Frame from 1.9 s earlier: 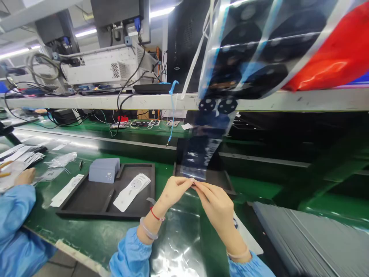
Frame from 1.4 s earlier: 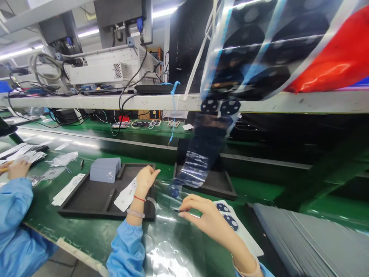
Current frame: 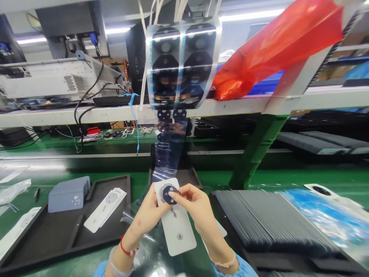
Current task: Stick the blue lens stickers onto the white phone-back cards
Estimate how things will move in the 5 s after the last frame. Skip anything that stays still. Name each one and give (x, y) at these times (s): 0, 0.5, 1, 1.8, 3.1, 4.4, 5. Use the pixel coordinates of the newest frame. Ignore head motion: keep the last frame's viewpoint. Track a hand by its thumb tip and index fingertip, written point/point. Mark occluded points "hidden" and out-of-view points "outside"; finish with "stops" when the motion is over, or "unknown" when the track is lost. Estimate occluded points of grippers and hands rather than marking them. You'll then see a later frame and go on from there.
white phone-back card: (175, 218) (172, 212) (172, 216) (169, 218) (171, 218) (168, 219) (208, 224)
round blue lens sticker: (170, 195) (169, 198) (169, 198) (169, 198) (172, 198) (168, 197) (199, 203)
left hand: (176, 199)/(169, 188) (175, 207)/(171, 192) (174, 208)/(172, 193) (176, 208)/(172, 193) (175, 203)/(173, 193) (172, 205)/(169, 194) (117, 203)/(105, 195)
right hand: (169, 193)/(177, 197) (170, 196)/(175, 198) (170, 196)/(174, 198) (170, 197)/(175, 200) (169, 190)/(168, 193) (166, 205)/(167, 193) (193, 195)/(196, 193)

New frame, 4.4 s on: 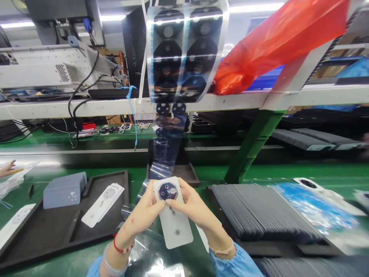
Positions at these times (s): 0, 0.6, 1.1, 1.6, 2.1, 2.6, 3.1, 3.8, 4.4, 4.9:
white phone-back card: (174, 213) (206, 217) (204, 226) stops
white phone-back card: (101, 205) (105, 203) (105, 201) (116, 204) (131, 202) (146, 205) (151, 202) (174, 214) (171, 219) (169, 221)
round blue lens sticker: (168, 192) (196, 196) (191, 209) stops
round blue lens sticker: hidden hidden hidden (152, 203) (167, 191) (167, 196) (178, 197) (171, 195) (171, 198) (171, 199)
clear backing strip of blue stickers: (165, 150) (165, 150) (162, 155) (159, 156) (164, 152) stops
left hand: (171, 199)/(167, 188) (115, 199)/(103, 191) (114, 195)/(109, 191) (129, 189)/(124, 189) (135, 181)/(147, 182) (159, 189)/(153, 185) (165, 189)/(147, 180) (173, 201)/(172, 185) (169, 208)/(172, 188) (170, 208)/(173, 188)
right hand: (165, 200)/(166, 188) (190, 189)/(193, 187) (157, 202)/(158, 199) (145, 211)/(149, 199) (165, 197)/(161, 182) (168, 198)/(164, 201) (172, 200)/(177, 200) (172, 190)/(176, 196) (171, 193)/(176, 197) (169, 193)/(174, 198)

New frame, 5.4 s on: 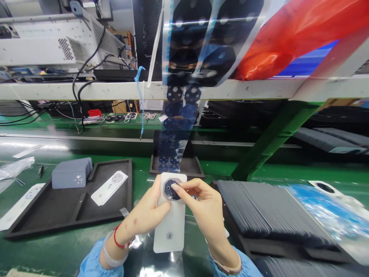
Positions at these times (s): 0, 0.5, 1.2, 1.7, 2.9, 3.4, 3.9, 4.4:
white phone-back card: (171, 213) (175, 211) (175, 209) (173, 207) (213, 206) stops
white phone-back card: (110, 188) (110, 188) (110, 188) (110, 188) (111, 184) (112, 184) (120, 170) (144, 175)
round blue lens sticker: (173, 189) (177, 189) (177, 187) (173, 185) (194, 194) stops
round blue lens sticker: hidden hidden hidden hidden hidden (165, 204) (162, 208) (177, 181)
clear backing strip of blue stickers: (174, 141) (174, 141) (174, 141) (174, 141) (171, 151) (172, 151) (174, 152) (175, 141)
left hand: (173, 199)/(178, 180) (182, 193)/(179, 183) (179, 190)/(178, 184) (171, 182)/(176, 178) (115, 181)/(109, 177) (115, 178)/(110, 176) (122, 163)/(119, 164) (144, 165)/(139, 161)
right hand: (173, 185)/(178, 190) (176, 179)/(181, 168) (178, 177)/(179, 183) (169, 192)/(172, 170) (157, 227)/(156, 200) (165, 208)/(158, 204) (162, 212)/(156, 212) (174, 184)/(175, 183)

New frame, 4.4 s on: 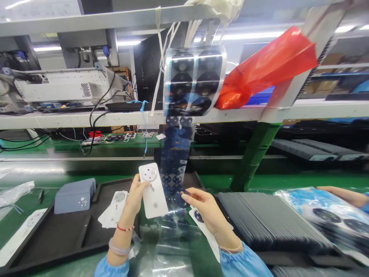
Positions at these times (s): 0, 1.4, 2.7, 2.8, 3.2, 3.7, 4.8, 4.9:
white phone-back card: (153, 190) (190, 211) (190, 211) (190, 211) (193, 214) (191, 214) (192, 199) (207, 200)
round blue lens sticker: (184, 193) (188, 192) (186, 191) (186, 191) (188, 194) (188, 195) (188, 183) (200, 183)
left hand: (153, 180)/(147, 177) (180, 201)/(178, 187) (176, 195)/(175, 189) (176, 195)/(175, 190) (187, 201)/(178, 192) (184, 201)/(174, 193) (156, 184)/(156, 187) (137, 186)/(133, 186)
right hand: (182, 195)/(181, 195) (185, 193)/(188, 197) (183, 192)/(185, 196) (183, 193)/(189, 184) (186, 186)/(183, 187) (188, 187)/(181, 185) (190, 182)/(188, 179) (199, 182)/(200, 177)

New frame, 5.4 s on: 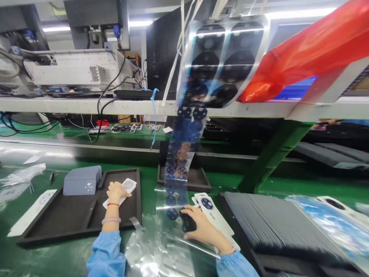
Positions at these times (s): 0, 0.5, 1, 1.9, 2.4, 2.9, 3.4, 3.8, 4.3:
white phone-back card: (121, 193) (121, 193) (121, 189) (187, 197) stops
round blue lens sticker: (188, 222) (191, 226) (195, 237) (189, 182) (191, 182) (191, 183) (190, 183) (190, 183) (187, 185)
clear backing strip of blue stickers: (179, 162) (180, 164) (180, 163) (197, 144) stops
left hand: (126, 189)/(120, 185) (125, 187)/(118, 184) (124, 180)/(120, 179) (177, 183)/(173, 180) (177, 185)/(173, 182) (177, 186)/(174, 182) (176, 187)/(173, 182) (176, 188)/(173, 182) (176, 190)/(175, 185)
right hand: (187, 233)/(182, 210) (187, 230)/(184, 218) (190, 242)/(193, 239) (189, 179)/(193, 183) (189, 179)/(194, 184) (190, 180)/(194, 186) (189, 180)/(193, 186) (189, 180)/(193, 186) (184, 184)/(190, 186)

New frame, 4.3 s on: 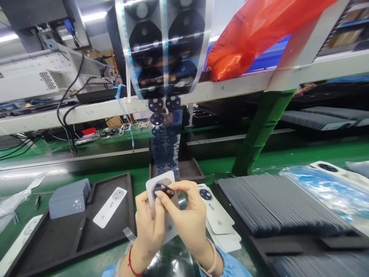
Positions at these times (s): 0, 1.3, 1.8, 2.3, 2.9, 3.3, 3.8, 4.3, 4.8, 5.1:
white phone-back card: (164, 206) (167, 218) (167, 215) (212, 199) (212, 211) stops
round blue lens sticker: (164, 192) (163, 192) (164, 191) (203, 181) (205, 196) stops
round blue lens sticker: hidden hidden hidden hidden (177, 207) (169, 208) (170, 209) (168, 223) (161, 201) (166, 182)
clear backing strip of blue stickers: (165, 146) (165, 146) (165, 146) (165, 146) (163, 159) (163, 157) (166, 159) (166, 161) (164, 160) (164, 150)
left hand: (156, 198)/(157, 190) (166, 197)/(154, 194) (158, 193)/(156, 191) (122, 180)/(118, 181) (118, 199)/(107, 195) (114, 197)/(107, 196) (112, 197)/(107, 196) (112, 198)/(107, 196) (113, 198)/(108, 195) (113, 191)/(111, 191)
right hand: (161, 190)/(168, 192) (167, 184)/(162, 178) (169, 180)/(163, 177) (211, 182)/(207, 185) (174, 212)/(173, 193) (167, 214)/(164, 201) (171, 209)/(166, 210) (168, 231)/(166, 221) (163, 208)/(163, 200) (160, 187)/(164, 181)

